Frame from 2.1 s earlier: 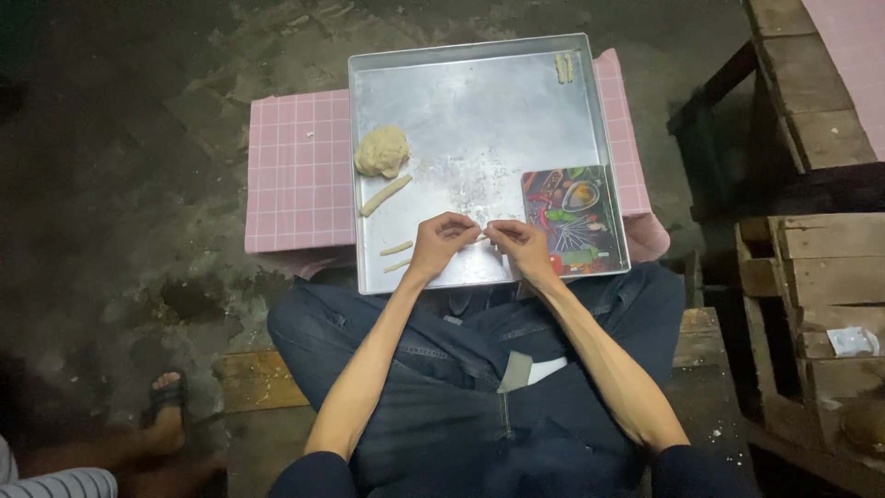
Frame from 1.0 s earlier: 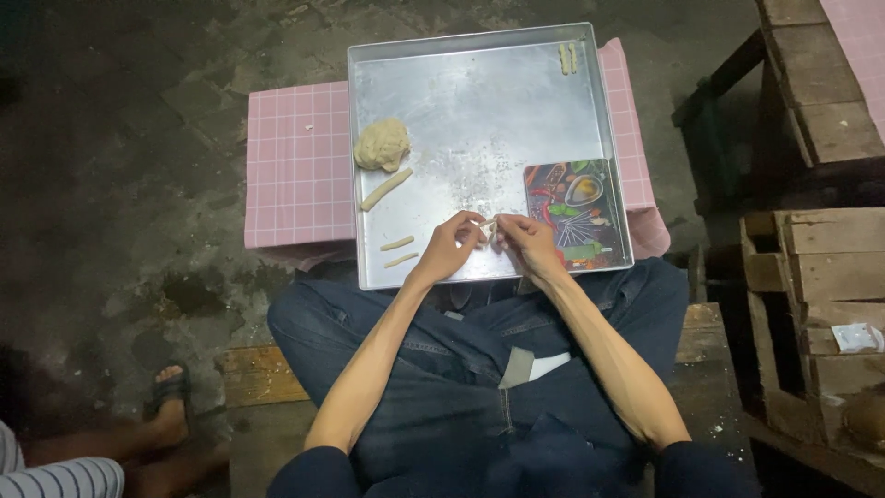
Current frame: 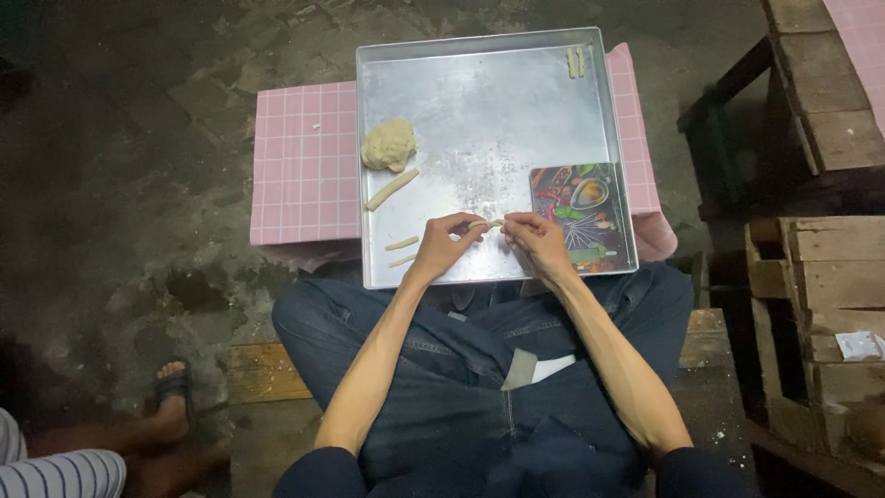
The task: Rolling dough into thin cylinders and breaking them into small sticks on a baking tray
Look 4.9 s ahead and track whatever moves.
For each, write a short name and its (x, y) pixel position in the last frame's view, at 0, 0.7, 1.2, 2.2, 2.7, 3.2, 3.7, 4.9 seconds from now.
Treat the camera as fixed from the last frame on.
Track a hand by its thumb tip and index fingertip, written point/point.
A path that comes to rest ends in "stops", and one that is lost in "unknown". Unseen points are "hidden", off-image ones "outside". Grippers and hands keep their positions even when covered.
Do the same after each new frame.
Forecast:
right hand: (508, 222)/(508, 216) (499, 233)/(500, 218) (502, 228)/(504, 215) (493, 233)/(496, 223) (492, 235)/(496, 221) (492, 233)/(498, 220) (497, 227)/(493, 236) (489, 237)/(486, 231)

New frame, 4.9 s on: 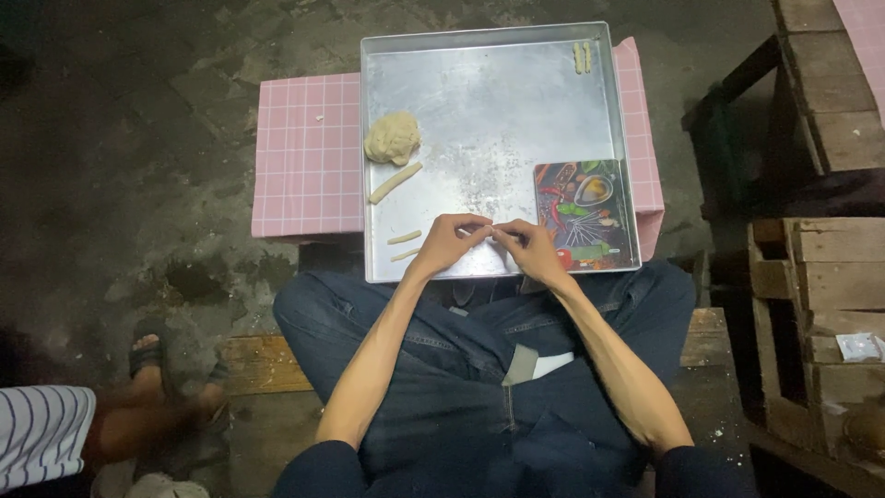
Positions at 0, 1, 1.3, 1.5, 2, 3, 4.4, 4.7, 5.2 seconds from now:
twisted dough stick: (494, 228) (497, 229) (498, 230) (498, 230) (488, 230) (494, 231) (490, 229) (476, 227) (469, 227)
left hand: (492, 229)/(492, 219) (491, 224)/(488, 209) (492, 227)/(492, 216) (487, 223)/(487, 215) (476, 231)/(477, 224) (491, 235)/(492, 228) (480, 240)/(493, 231) (440, 212)/(447, 199) (469, 225)/(468, 221)
right hand: (492, 233)/(489, 227) (487, 235)/(487, 220) (490, 234)/(490, 221) (492, 235)/(490, 220) (500, 237)/(498, 223) (494, 235)/(496, 232) (513, 191)/(511, 183) (456, 140)/(456, 132) (411, 130)/(405, 134)

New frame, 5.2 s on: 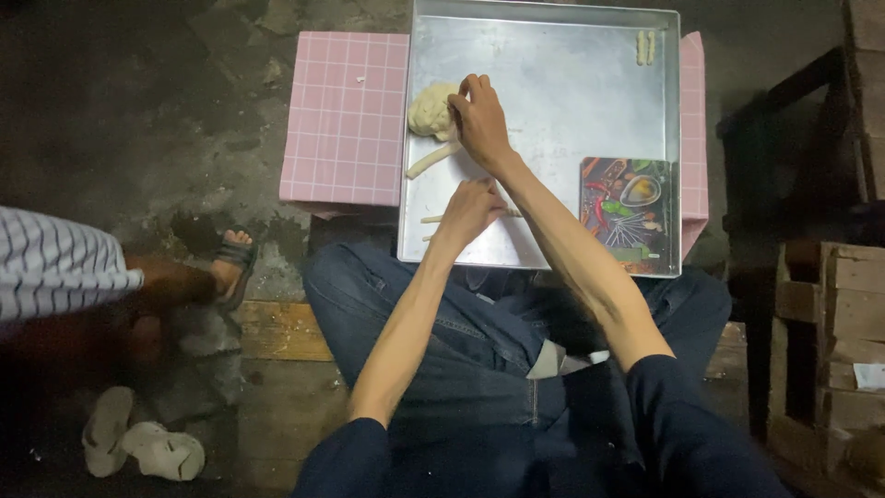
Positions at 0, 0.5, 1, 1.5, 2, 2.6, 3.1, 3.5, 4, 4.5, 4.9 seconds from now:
twisted dough stick: (509, 213) (517, 214) (511, 211) (517, 212) (549, 188) (613, 81) (628, 44) (632, 40) (631, 44) stops
left hand: (506, 211)/(505, 207) (505, 210)/(508, 205) (506, 213)/(505, 210) (508, 214)/(508, 209) (543, 186)/(542, 176) (601, 68)/(604, 64) (627, 27)/(632, 27) (624, 20)/(630, 30) (628, 27)/(626, 31) (623, 19)/(625, 30) (569, 39)/(572, 41)
right hand: (462, 103)/(455, 106) (481, 116)/(445, 106) (514, 208)/(518, 200) (522, 218)/(521, 214) (551, 196)/(548, 188) (616, 88)/(615, 85) (626, 61)/(633, 65) (629, 60)/(630, 64) (629, 57)/(630, 66) (633, 65)/(629, 68) (615, 109)/(613, 106)

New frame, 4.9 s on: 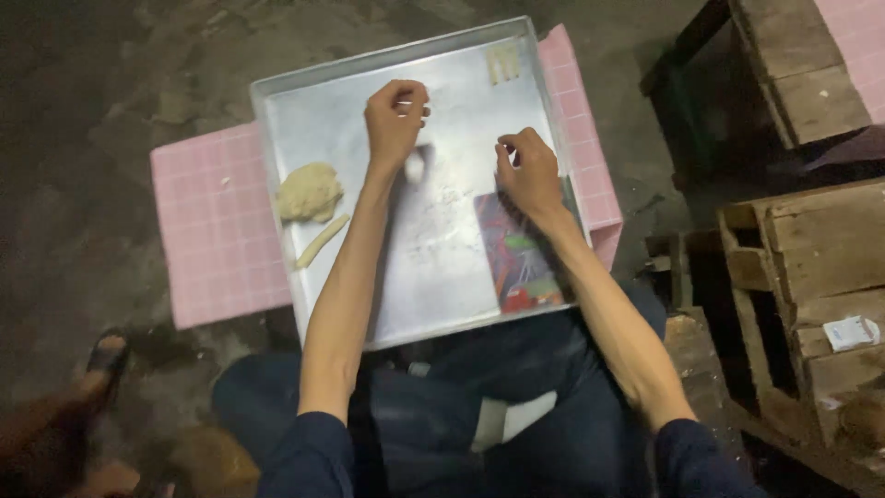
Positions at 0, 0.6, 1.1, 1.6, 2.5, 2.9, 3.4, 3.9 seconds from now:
short dough strip: (346, 308) (346, 310) (431, 260) (566, 228) (561, 224) stops
thin dough strip: (349, 328) (349, 328) (349, 328) (363, 324) (343, 311) stops
left hand: (421, 92)/(425, 94) (216, 293)/(222, 284) (296, 294)/(297, 294) (355, 333)/(352, 330) (291, 326)/(265, 299) (295, 323)/(248, 300) (302, 324)/(256, 300) (308, 327)/(265, 301)
right hand: (501, 149)/(499, 145) (341, 330)/(335, 318) (433, 291)/(423, 273) (585, 234)/(578, 226) (567, 246)/(565, 235) (574, 246)/(577, 229) (568, 240)/(568, 228) (571, 242)/(565, 231)

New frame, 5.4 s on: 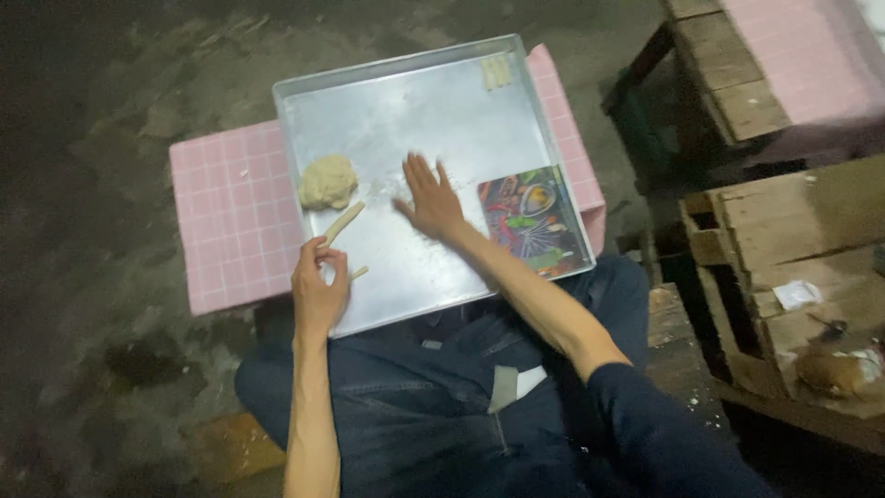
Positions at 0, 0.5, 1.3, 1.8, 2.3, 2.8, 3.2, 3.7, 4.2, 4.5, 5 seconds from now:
short dough strip: hidden (417, 210) hidden hidden (443, 253) (413, 185) (423, 207) (437, 251) (438, 246) (439, 243) (440, 238)
left hand: (342, 256)/(326, 239) (331, 259)/(320, 246) (337, 264)/(325, 249) (334, 259)/(326, 246) (336, 273)/(322, 260) (339, 269)/(327, 256) (339, 267)/(327, 250) (337, 272)/(324, 259) (339, 268)/(331, 254) (341, 266)/(333, 252) (342, 273)/(330, 259)
right hand: (391, 198)/(403, 163) (389, 213)/(405, 177) (394, 203)/(411, 171) (381, 204)/(384, 161) (423, 298)/(430, 266) (351, 173)/(368, 140) (370, 223)/(382, 184) (425, 290)/(442, 256) (384, 164)/(398, 125) (390, 198)/(399, 155) (413, 292)/(419, 251)

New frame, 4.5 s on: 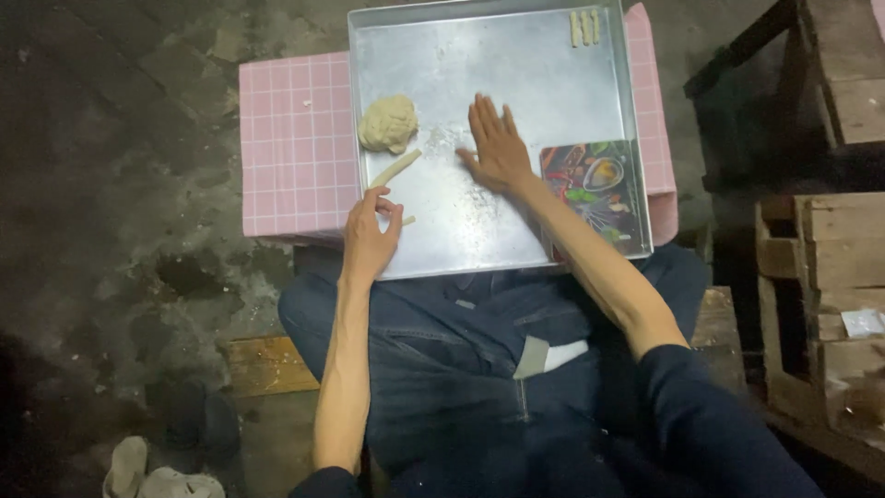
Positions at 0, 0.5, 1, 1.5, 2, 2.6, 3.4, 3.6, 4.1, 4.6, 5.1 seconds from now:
short dough strip: (498, 201) (500, 197) (488, 137) (498, 195) (490, 202) (494, 201) (492, 215) (490, 221) (494, 221) (497, 213) (500, 210)
left hand: (398, 209)/(392, 193) (399, 216)/(388, 200) (400, 214)/(393, 200) (422, 216)/(416, 205) (469, 222)/(464, 206) (475, 205)/(472, 200) (478, 196)/(472, 176) (486, 205)/(479, 188) (497, 213)/(494, 203) (497, 227)/(494, 204) (496, 218)/(497, 212)
right hand: (455, 147)/(470, 103) (465, 247)/(475, 208) (423, 127)/(444, 90) (451, 242)/(465, 202) (516, 207)/(517, 199) (513, 203)/(514, 194) (512, 202)/(512, 192) (507, 203)/(505, 198) (495, 212)/(492, 206) (511, 200)/(505, 207) (515, 203)/(506, 202)

